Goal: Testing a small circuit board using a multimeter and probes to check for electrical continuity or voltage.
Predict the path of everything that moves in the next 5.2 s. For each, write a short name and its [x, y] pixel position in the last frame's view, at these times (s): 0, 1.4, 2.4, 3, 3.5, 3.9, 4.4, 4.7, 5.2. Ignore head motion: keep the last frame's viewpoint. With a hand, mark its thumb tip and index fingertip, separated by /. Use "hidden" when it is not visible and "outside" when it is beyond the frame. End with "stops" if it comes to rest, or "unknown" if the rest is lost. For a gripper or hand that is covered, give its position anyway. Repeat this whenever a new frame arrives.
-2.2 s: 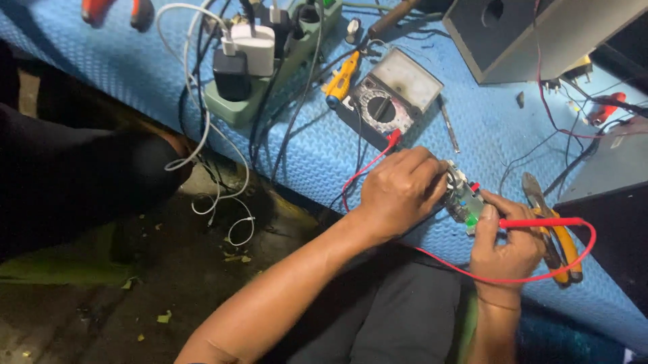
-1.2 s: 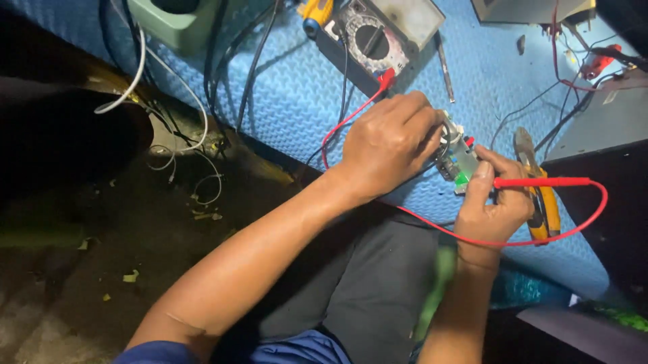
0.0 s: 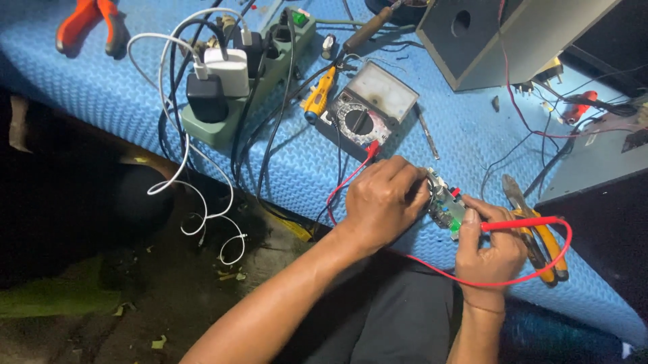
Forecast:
red multimeter probe: [519, 223] [520, 223] [519, 223] [520, 223] [518, 223] [515, 221] [516, 222] [516, 223] [505, 224]
right hand: [472, 209]/[465, 200] [473, 210]/[464, 199] [472, 209]/[465, 199] [473, 209]/[465, 198] [475, 212]/[464, 201] [463, 216]/[468, 202] [463, 216]/[469, 203] [463, 217]/[468, 203] [452, 219]/[463, 205]

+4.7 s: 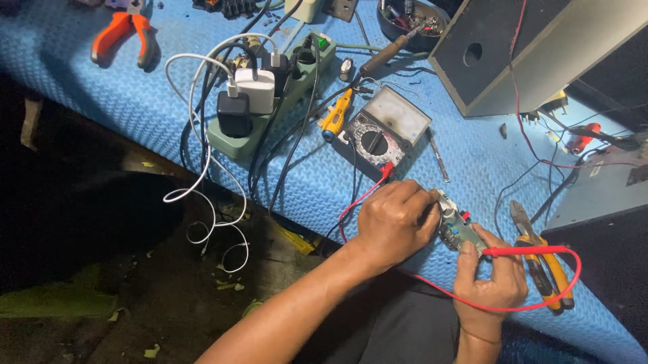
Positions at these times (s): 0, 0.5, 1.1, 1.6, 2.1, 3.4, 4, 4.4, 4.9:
small green circuit board: [457, 225] [450, 226] [456, 208] [456, 210] [458, 212] stops
red multimeter probe: [524, 251] [514, 252] [510, 259] [508, 271] [505, 279] [533, 321] outside outside outside
black multimeter lead: hidden hidden [424, 223] [425, 223] [436, 225] [434, 234] [432, 314] [428, 328] [436, 326]
left hand: [435, 197]/[433, 199] [434, 201]/[433, 199] [434, 199]/[441, 202] [440, 203]/[442, 202] [455, 208]/[456, 206] [453, 220]/[456, 219] [451, 312]/[462, 298] [448, 327]/[457, 320] [460, 327]/[465, 312]
right hand: [472, 242]/[476, 229] [461, 243]/[472, 231] [485, 231]/[486, 233] [489, 235]/[489, 242] [493, 240]/[486, 247] [517, 274]/[514, 261] [486, 329]/[516, 334] [477, 346]/[506, 356] [497, 355]/[505, 354]

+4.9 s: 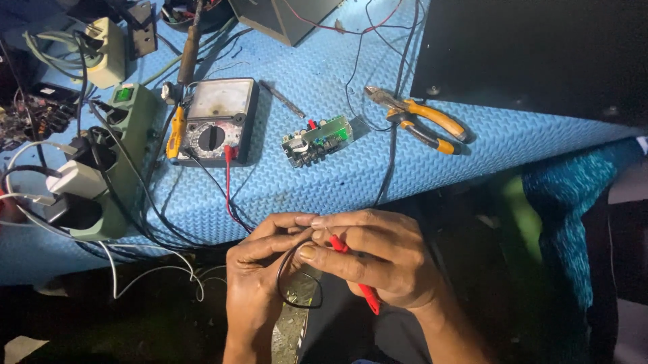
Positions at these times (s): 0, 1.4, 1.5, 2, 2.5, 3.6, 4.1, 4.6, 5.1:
red multimeter probe: [356, 273] [367, 261] [367, 261] [369, 256] [381, 246] [368, 214] [355, 216] stops
black multimeter lead: [285, 261] [297, 249] [297, 249] [303, 249] [304, 268] [279, 225] [282, 200] [285, 188] [284, 186]
left hand: [309, 247]/[312, 230] [316, 252]/[311, 237] [316, 252]/[310, 239] [314, 251]/[311, 245] [289, 269]/[315, 253] [283, 198]/[283, 200] [278, 174]/[279, 177] [285, 165]/[285, 176] [285, 163]/[285, 176]
right hand: [317, 255]/[306, 253] [321, 242]/[317, 239] [322, 242]/[316, 239] [321, 250]/[322, 240] [327, 262]/[335, 229] [342, 194]/[336, 171] [336, 191]/[325, 174] [333, 193]/[319, 179] [332, 194]/[320, 181]

